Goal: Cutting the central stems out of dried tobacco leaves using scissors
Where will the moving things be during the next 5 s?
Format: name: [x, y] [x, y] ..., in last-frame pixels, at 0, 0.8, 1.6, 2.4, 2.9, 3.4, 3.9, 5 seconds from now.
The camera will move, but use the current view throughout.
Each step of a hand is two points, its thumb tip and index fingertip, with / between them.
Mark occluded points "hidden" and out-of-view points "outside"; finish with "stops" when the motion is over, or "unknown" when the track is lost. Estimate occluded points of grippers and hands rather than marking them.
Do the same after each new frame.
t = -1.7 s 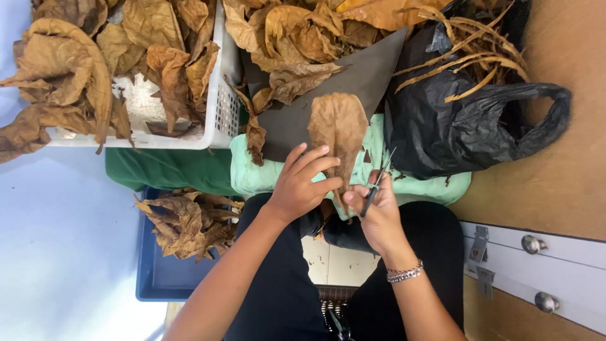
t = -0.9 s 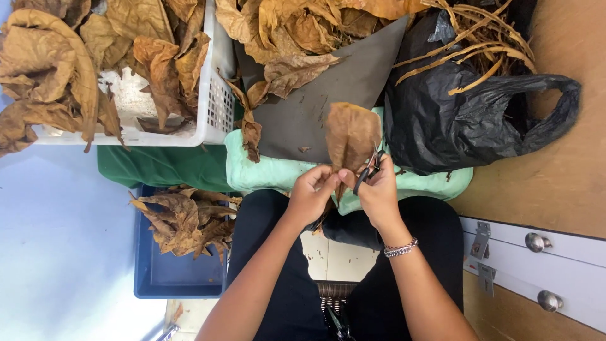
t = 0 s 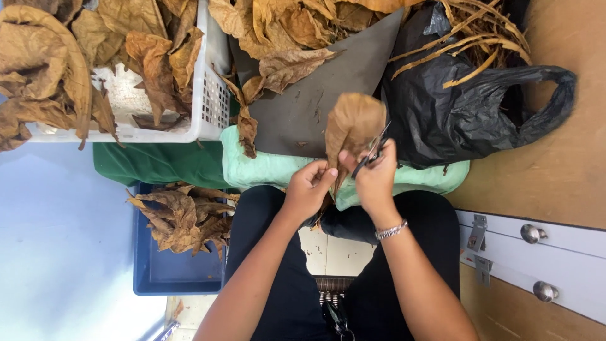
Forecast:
black-handled scissors: [373, 152] [370, 161] [359, 178] [374, 177] [376, 172] [409, 149] [509, 68] [383, 173]
dried tobacco leaf with stem: [352, 131] [358, 110] [327, 87] [279, 154] [309, 146] [331, 103] [422, 6] [321, 113]
left hand: [334, 171]/[334, 176] [339, 171]/[335, 169] [325, 152]/[326, 156] [338, 146]/[334, 139] [378, 126]/[366, 117] [419, 112]/[403, 107] [530, 22]/[466, 65] [345, 172]/[340, 161]
right hand: [341, 152]/[372, 148] [336, 161]/[366, 154] [334, 192]/[344, 183] [347, 200]/[349, 182] [352, 189]/[353, 183] [381, 165]/[388, 172] [493, 54]/[458, 120] [346, 170]/[346, 173]

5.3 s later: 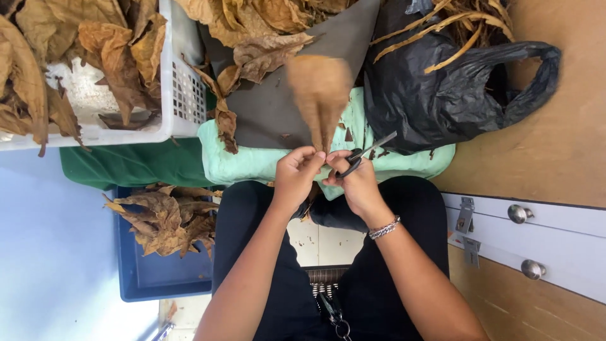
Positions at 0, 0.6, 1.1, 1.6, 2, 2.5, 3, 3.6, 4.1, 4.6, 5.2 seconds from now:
black-handled scissors: [360, 154] [329, 181] [331, 174] [331, 176] [332, 178] stops
dried tobacco leaf with stem: [320, 95] [318, 86] [317, 94] [311, 88] [314, 93] [315, 94] [316, 100] [312, 106] [315, 110] [322, 117] [335, 118]
left hand: [323, 155]/[320, 153] [321, 147]/[318, 149] [325, 148]/[321, 150] [322, 150]/[321, 157] [323, 154]/[320, 164] [322, 149]/[318, 156] [324, 151]/[319, 163] [327, 153]/[321, 161] [325, 152]/[320, 163] [327, 157]/[319, 170] [326, 153]/[321, 162]
right hand: [326, 156]/[328, 160] [309, 197]/[325, 205] [314, 186]/[334, 200] [315, 189]/[338, 200] [315, 187]/[342, 202] stops

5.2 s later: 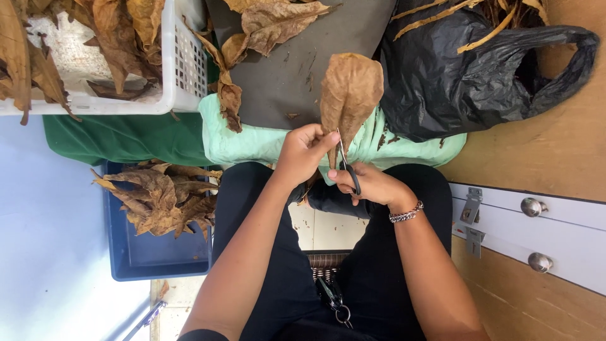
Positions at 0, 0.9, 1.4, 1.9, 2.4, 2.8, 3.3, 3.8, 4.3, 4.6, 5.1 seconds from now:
dried tobacco leaf with stem: [348, 99] [346, 104] [344, 107] [342, 111] [348, 111] [348, 113] [343, 116] [344, 118] [342, 118] [340, 122] [341, 125]
right hand: [326, 170]/[352, 190] [337, 159]/[352, 190] stops

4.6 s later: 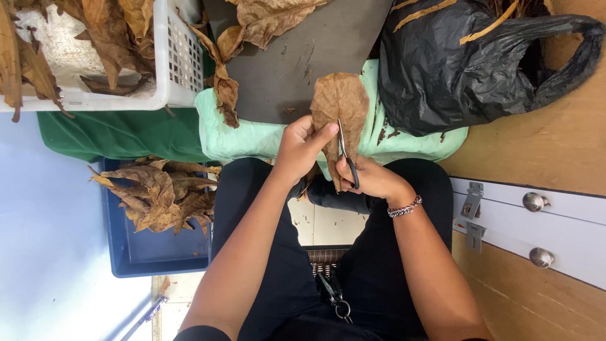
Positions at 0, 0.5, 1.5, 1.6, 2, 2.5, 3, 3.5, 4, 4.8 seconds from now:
dried tobacco leaf with stem: [339, 117] [340, 120] [339, 122] [338, 121] [340, 125] [337, 128] [341, 129] [341, 135] [337, 141] [336, 149]
left hand: [335, 124]/[328, 137] [338, 128]/[331, 141] [336, 128]/[330, 142] [339, 126]/[330, 141] [343, 124]/[334, 142] [339, 120]/[329, 142] [343, 127]/[333, 145] [336, 125]/[336, 137] [338, 128]/[318, 148] [332, 126]/[332, 125]

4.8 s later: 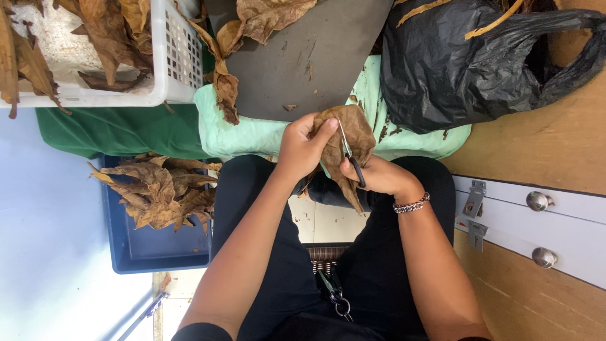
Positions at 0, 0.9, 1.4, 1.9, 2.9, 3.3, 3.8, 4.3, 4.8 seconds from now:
black-handled scissors: [347, 153] [352, 154] [352, 153] [352, 153] [353, 152] [351, 155] [356, 167] [454, 162] [400, 132]
dried tobacco leaf with stem: [337, 147] [334, 160] [333, 159] [331, 164] [336, 164] [334, 162] [330, 154] [331, 153] [328, 177]
left hand: [333, 123]/[333, 122] [338, 133]/[338, 143] [337, 128]/[338, 136] [337, 134]/[337, 146] [347, 132]/[343, 126] [333, 125]/[338, 131] [322, 118]/[327, 124] [323, 116]/[327, 120] [342, 136]/[348, 141]
right hand: [337, 155]/[357, 186] [337, 155]/[355, 184] [336, 153]/[360, 185] [334, 153]/[361, 186] [340, 153]/[362, 185] [340, 156]/[358, 180] [347, 183]/[363, 192] [462, 218]/[401, 213] [352, 138]/[357, 142]

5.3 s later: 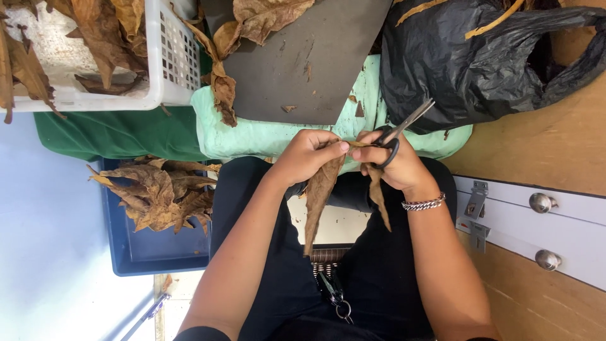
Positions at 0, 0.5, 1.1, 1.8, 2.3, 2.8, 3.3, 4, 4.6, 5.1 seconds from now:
black-handled scissors: [396, 133] [397, 133] [440, 124] [419, 131] [361, 136] [135, 176] [356, 175] [395, 147] [396, 143] [371, 162]
dried tobacco leaf with stem: [324, 182] [323, 189] [326, 169] [329, 178] [307, 136] [323, 160] [313, 148] [337, 137] [347, 95] [323, 87]
stemless tobacco leaf half: [376, 185] [381, 187] [384, 166] [367, 105] [339, 85] [112, 202] [127, 205] stops
left hand: [342, 147]/[345, 152] [342, 154]/[347, 158] [334, 129]/[341, 133] [350, 145]/[348, 147] [311, 131]/[322, 133] [304, 110]/[327, 117] [285, 103]/[312, 109] [316, 116]/[322, 100] [364, 152]/[357, 139] [339, 131]/[339, 125]
right hand: [351, 154]/[358, 155] [349, 148]/[353, 151] [386, 111]/[386, 108] [363, 127]/[368, 116] [283, 150]/[296, 142] [125, 208]/[145, 188] [320, 171]/[331, 148] [348, 154]/[353, 149] [350, 145]/[353, 142] [338, 176]/[341, 173]

